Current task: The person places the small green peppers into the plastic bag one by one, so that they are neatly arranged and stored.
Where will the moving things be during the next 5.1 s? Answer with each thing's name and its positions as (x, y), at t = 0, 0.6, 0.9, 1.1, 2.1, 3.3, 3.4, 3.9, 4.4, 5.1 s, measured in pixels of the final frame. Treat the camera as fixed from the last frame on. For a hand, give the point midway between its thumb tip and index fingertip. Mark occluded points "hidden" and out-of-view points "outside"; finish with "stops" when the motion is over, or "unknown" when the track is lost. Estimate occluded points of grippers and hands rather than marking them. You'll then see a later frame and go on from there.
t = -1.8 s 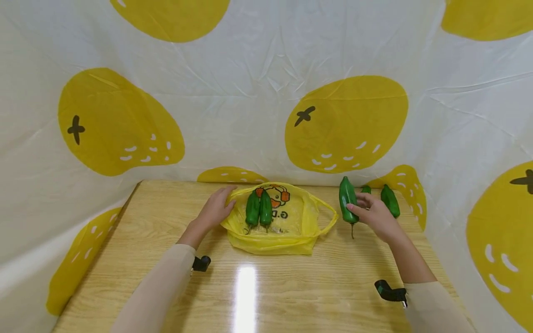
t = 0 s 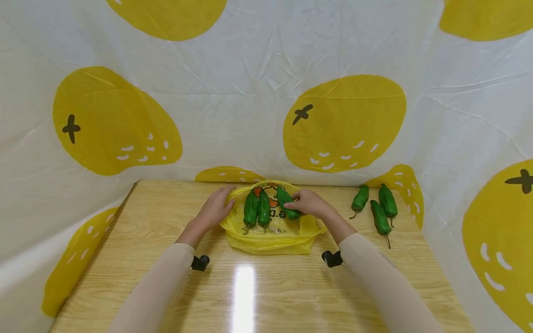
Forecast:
small green pepper: (287, 203) (279, 206) stops
right hand: (292, 204) (285, 209) (286, 208) (284, 209) (281, 210) (294, 196) (297, 195) (325, 195) (365, 198) (388, 205)

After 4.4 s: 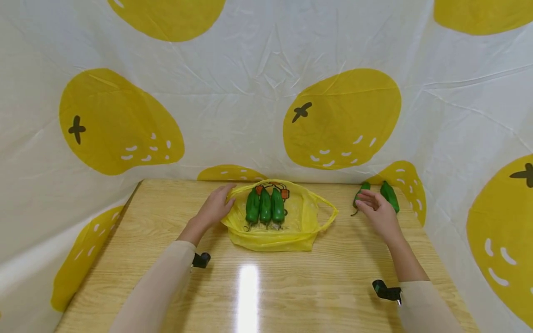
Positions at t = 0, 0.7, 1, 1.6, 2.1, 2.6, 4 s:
small green pepper: (381, 214) (381, 214) (380, 213) (378, 210) (377, 210) (376, 209) (359, 194)
right hand: (366, 196) (389, 203) (388, 206) (387, 211) (388, 213) (389, 212) (368, 190)

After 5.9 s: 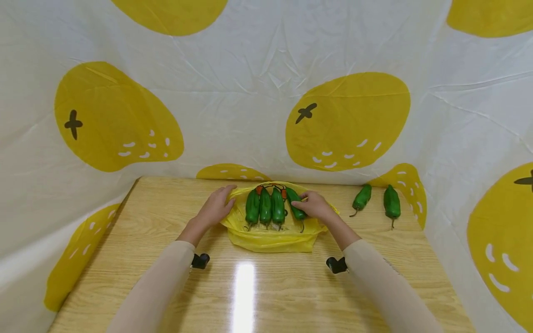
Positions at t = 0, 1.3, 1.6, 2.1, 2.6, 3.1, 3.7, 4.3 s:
right hand: (301, 202) (295, 204) (296, 204) (299, 199) (312, 193) (346, 185) (377, 182) (375, 188)

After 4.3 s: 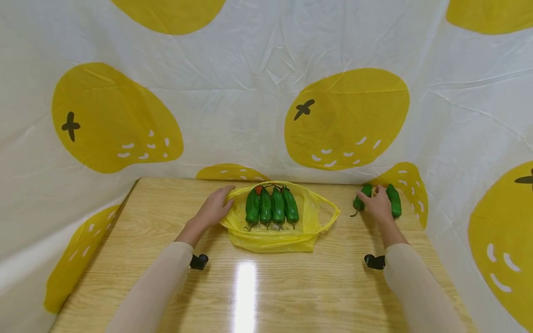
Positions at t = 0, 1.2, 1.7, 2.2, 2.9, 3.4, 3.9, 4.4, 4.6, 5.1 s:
small green pepper: (362, 197) (366, 196) (368, 196) (367, 195) (352, 187) (330, 188) (306, 195) (286, 200) (282, 202) (271, 204)
right hand: (376, 187) (379, 201) (379, 199) (377, 197) (361, 186) (338, 185) (312, 194) (293, 200) (289, 202) (280, 200)

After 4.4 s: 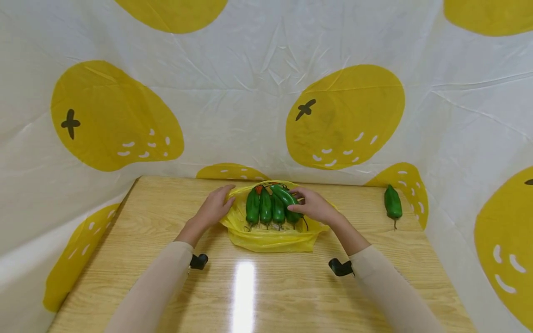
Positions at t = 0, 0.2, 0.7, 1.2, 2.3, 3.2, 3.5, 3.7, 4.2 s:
small green pepper: (286, 200) (282, 202) (271, 204) (267, 203) (261, 203) stops
right hand: (293, 200) (289, 202) (281, 199) (273, 199) (266, 201) (271, 200) (273, 200) (276, 200) (307, 198)

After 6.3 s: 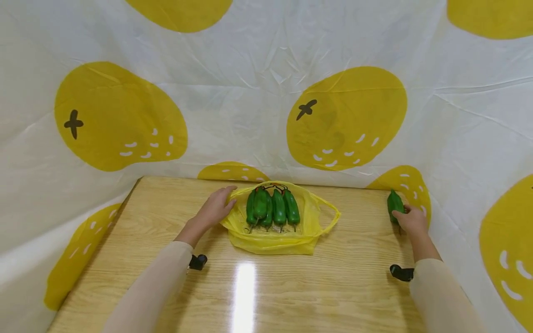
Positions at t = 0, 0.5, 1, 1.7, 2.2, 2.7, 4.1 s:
small green pepper: (396, 207) (395, 208) (398, 205) (378, 198) (352, 197) (322, 199) (278, 204)
right hand: (409, 209) (409, 209) (410, 206) (386, 200) (360, 198) (330, 200) (285, 205)

